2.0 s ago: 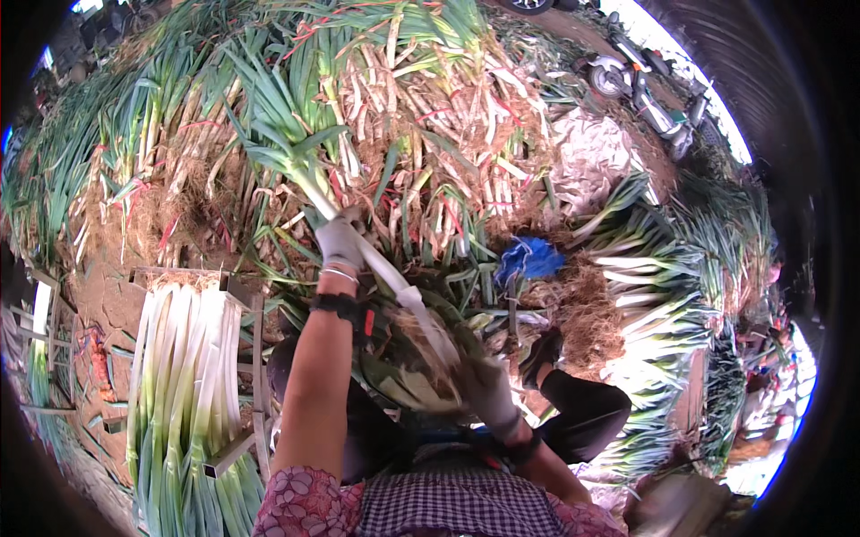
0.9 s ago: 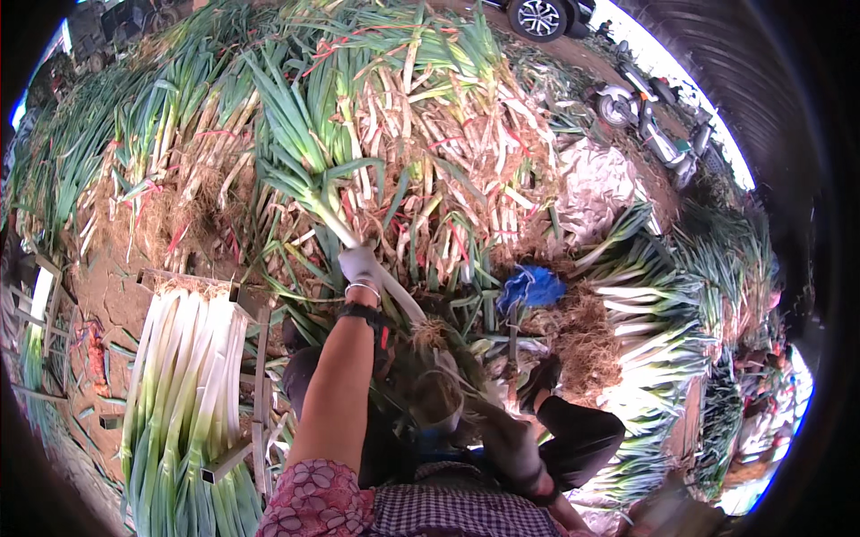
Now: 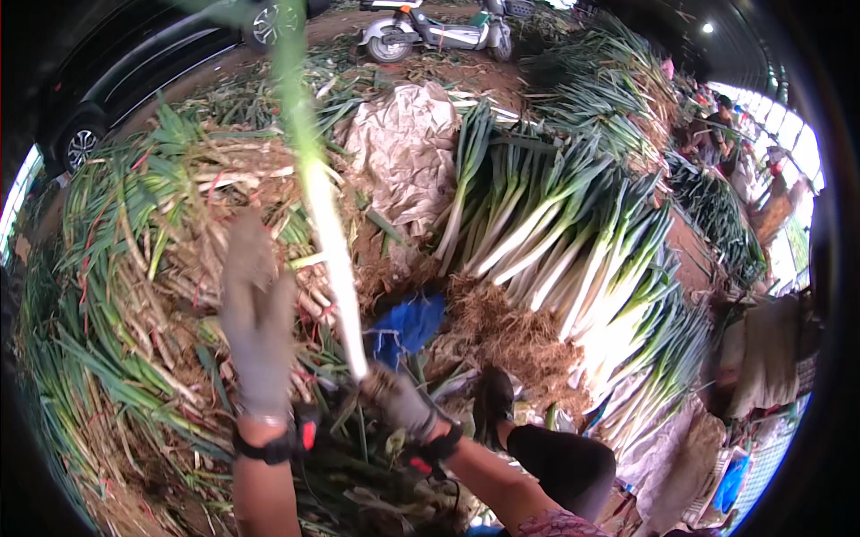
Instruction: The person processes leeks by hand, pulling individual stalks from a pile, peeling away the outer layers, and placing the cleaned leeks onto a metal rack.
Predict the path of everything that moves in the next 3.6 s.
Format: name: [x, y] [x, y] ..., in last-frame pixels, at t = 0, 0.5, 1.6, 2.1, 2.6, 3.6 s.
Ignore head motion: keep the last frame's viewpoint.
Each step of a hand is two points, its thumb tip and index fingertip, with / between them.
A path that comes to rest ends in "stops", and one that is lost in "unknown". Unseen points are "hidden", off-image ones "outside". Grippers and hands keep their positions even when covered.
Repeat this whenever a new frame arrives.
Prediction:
leek with green leaves: [320, 201] [497, 227] hidden hidden hidden hidden
leek with green leaves: hidden hidden [184, 403] [196, 485] [200, 502] [205, 493]
left hand: [283, 278]/[244, 224] [316, 475]/[310, 456] outside [201, 488]/[201, 476] [192, 505]/[194, 500] [220, 508]/[214, 500]
right hand: [362, 379]/[355, 375] [389, 345]/[383, 335] [252, 449]/[250, 440] [323, 523]/[315, 511] [219, 513]/[212, 490] [344, 534]/[329, 509]

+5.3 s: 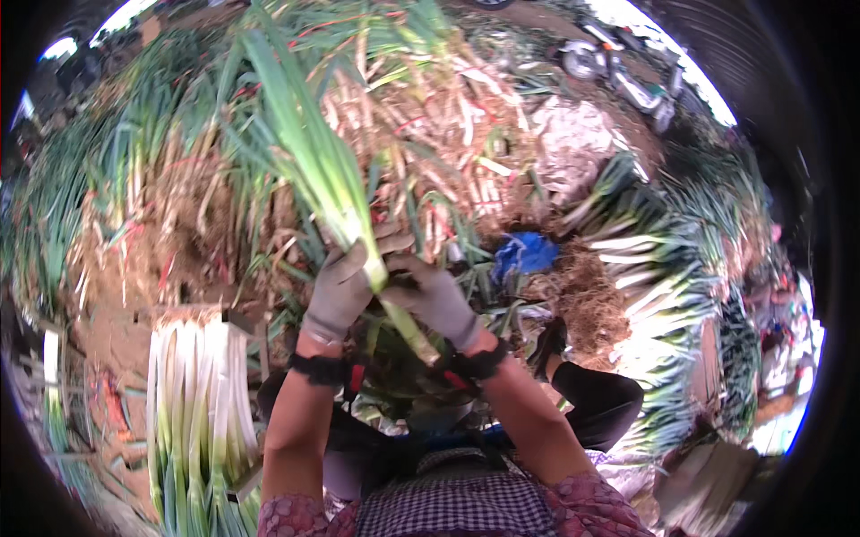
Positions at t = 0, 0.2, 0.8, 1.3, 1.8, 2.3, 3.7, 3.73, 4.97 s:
leek with green leaves: [365, 255] [353, 252] [326, 235] [347, 255] [322, 242] [327, 247] [318, 261] [315, 260] [340, 248]
left hand: [365, 241]/[391, 228] [375, 268]/[391, 249] [329, 241]/[353, 226] [340, 248]/[378, 251] [311, 243]/[350, 229] [307, 247]/[351, 235] [312, 240]/[323, 233] [309, 241]/[319, 233] [346, 241]/[346, 229]
right hand: [394, 292]/[396, 268] [380, 301]/[382, 283] [406, 363]/[403, 343] [388, 329]/[394, 312] [362, 298]/[367, 280] [379, 317]/[382, 304] [399, 333]/[404, 328] [405, 340]/[410, 334] [372, 298]/[383, 273]

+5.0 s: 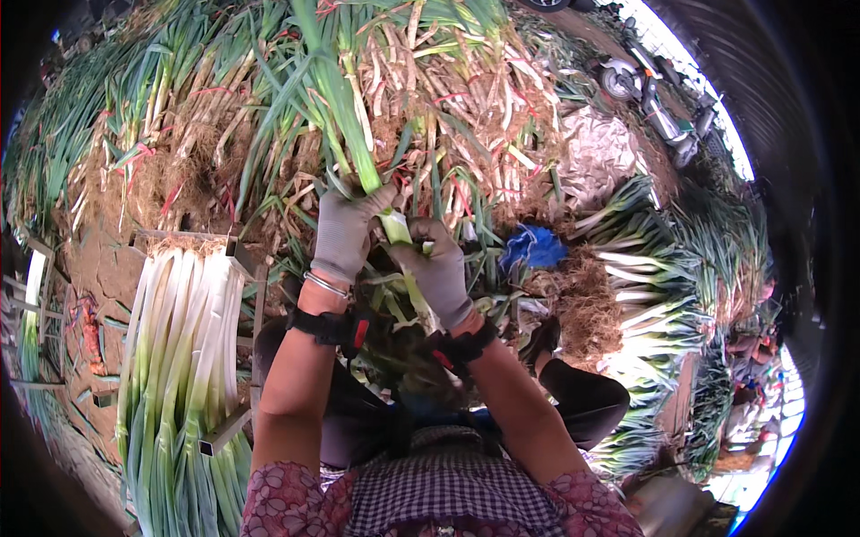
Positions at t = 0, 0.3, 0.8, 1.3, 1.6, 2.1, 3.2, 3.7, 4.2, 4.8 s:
leek with green leaves: [376, 195] [350, 204] [352, 186] [299, 156] [310, 152] [324, 155] [365, 203] [337, 200] [554, 202] [574, 435]
left hand: [387, 187]/[387, 177] [349, 175]/[342, 173] [357, 164]/[360, 166] [334, 153]/[343, 168] [336, 152]/[346, 168] [339, 151]/[346, 163] [357, 177]/[359, 185] [328, 170]/[337, 173] [516, 141]/[521, 162] [570, 314]/[570, 305]
right hand: [397, 253]/[413, 229] [446, 359]/[446, 345] [419, 322]/[426, 306] [437, 320]/[441, 283] [422, 296]/[425, 274] [422, 303]/[424, 295] [487, 406]/[493, 399] [442, 344]/[442, 313] [576, 358]/[596, 329] [556, 449]/[555, 447]

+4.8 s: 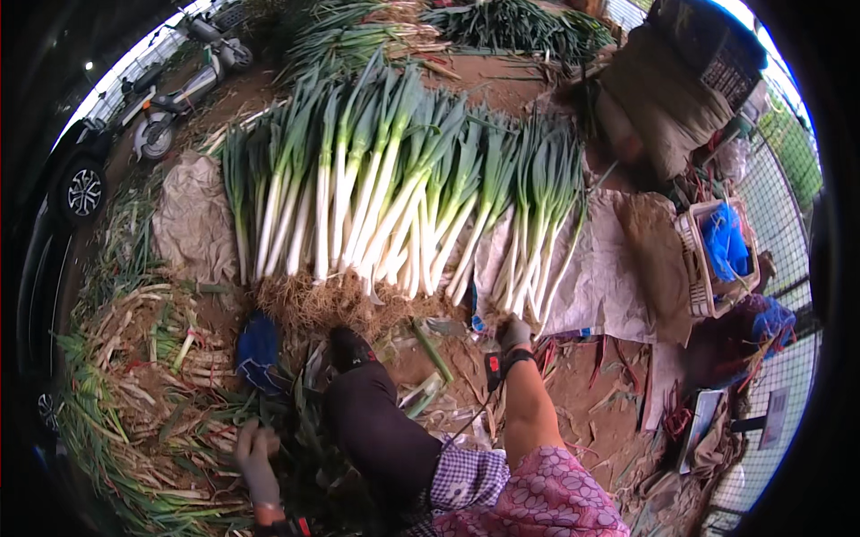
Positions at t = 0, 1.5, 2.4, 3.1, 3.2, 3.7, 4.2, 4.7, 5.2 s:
slender leek with green leaves: hidden [209, 501] [222, 509] [226, 515] [224, 518] [216, 512] [223, 515] [218, 528] [232, 536]
left hand: [280, 421]/[279, 407] [222, 536]/[222, 525] [216, 513]/[210, 503] [228, 518]/[227, 510] [220, 513]/[220, 504] [238, 513]/[226, 507] [230, 518]/[220, 508] [211, 532]/[207, 521] outside
right hand: [539, 306]/[536, 305] [276, 505]/[275, 494] [241, 517]/[229, 502] [317, 493]/[304, 482] [287, 512]/[269, 495] [247, 515]/[239, 510] [251, 506]/[245, 496] [239, 527]/[234, 520] [272, 492]/[266, 487]

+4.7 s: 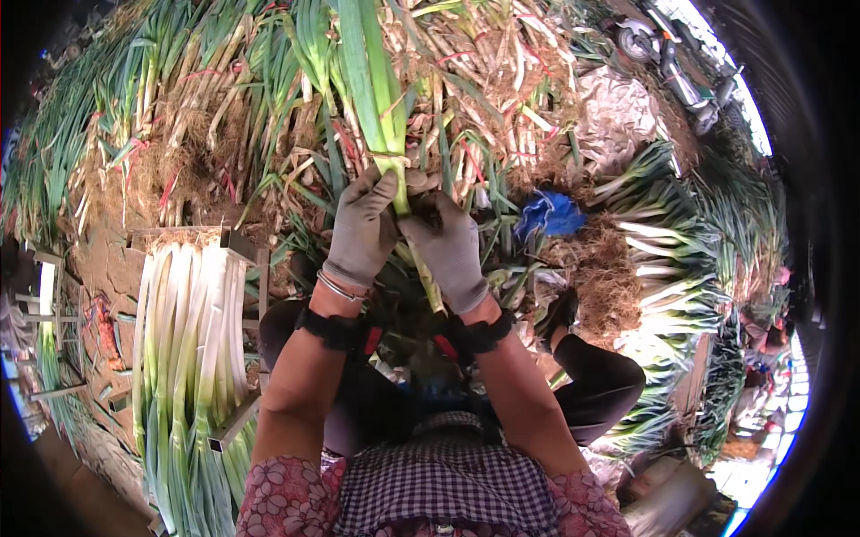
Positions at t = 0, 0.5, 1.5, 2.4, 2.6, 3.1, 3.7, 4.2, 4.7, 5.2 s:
slender leek with green leaves: [395, 181] [357, 193] [364, 183] [348, 185] [358, 184] [359, 198] [340, 193] [350, 198] [341, 188] [342, 189]
left hand: [395, 174]/[416, 168] [335, 168]/[351, 155] [340, 153]/[358, 133] [317, 149]/[329, 141] [336, 157]/[354, 147] [338, 172]/[341, 156] [331, 170]/[336, 159] [331, 174]/[340, 161] [323, 167]/[334, 161] [336, 161]/[344, 160]
right hand: [413, 225]/[419, 212] [472, 265]/[480, 257] [411, 270]/[420, 243] [406, 267]/[416, 254] [430, 270]/[437, 260] [343, 194]/[350, 142] [371, 220]/[383, 210] [402, 218]/[414, 221] [382, 239]/[395, 206] [479, 303]/[487, 291]

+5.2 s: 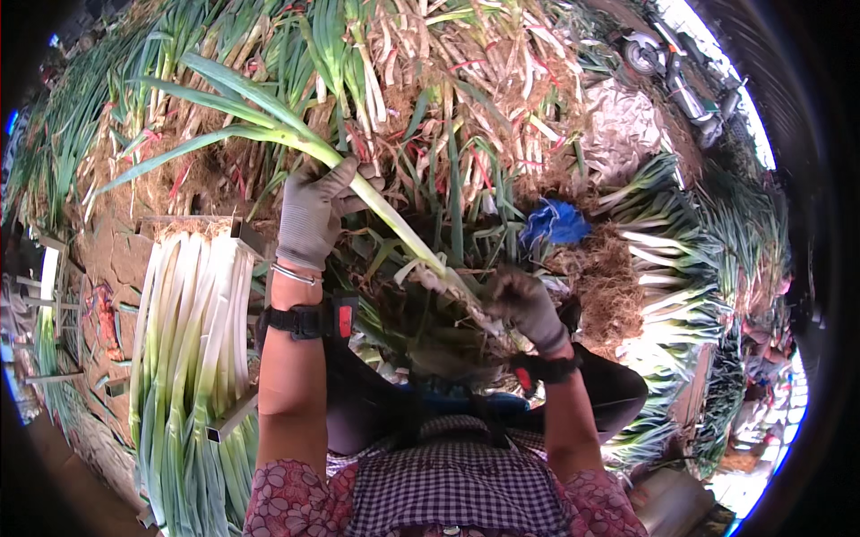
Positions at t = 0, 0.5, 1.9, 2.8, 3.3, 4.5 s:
slender leek with green leaves: [357, 184] [374, 178] [336, 193] [284, 187] [292, 184] [313, 177]
left hand: [354, 156]/[362, 156] [357, 150]/[366, 149] [266, 139]/[307, 112] [243, 144]/[257, 137] [252, 152]/[268, 142] [271, 133]/[290, 127]
right hand: [487, 305]/[494, 293] [433, 262]/[432, 220] [452, 299]/[438, 293] [504, 364]/[496, 351] [402, 249]/[402, 225] [445, 324]/[446, 313]

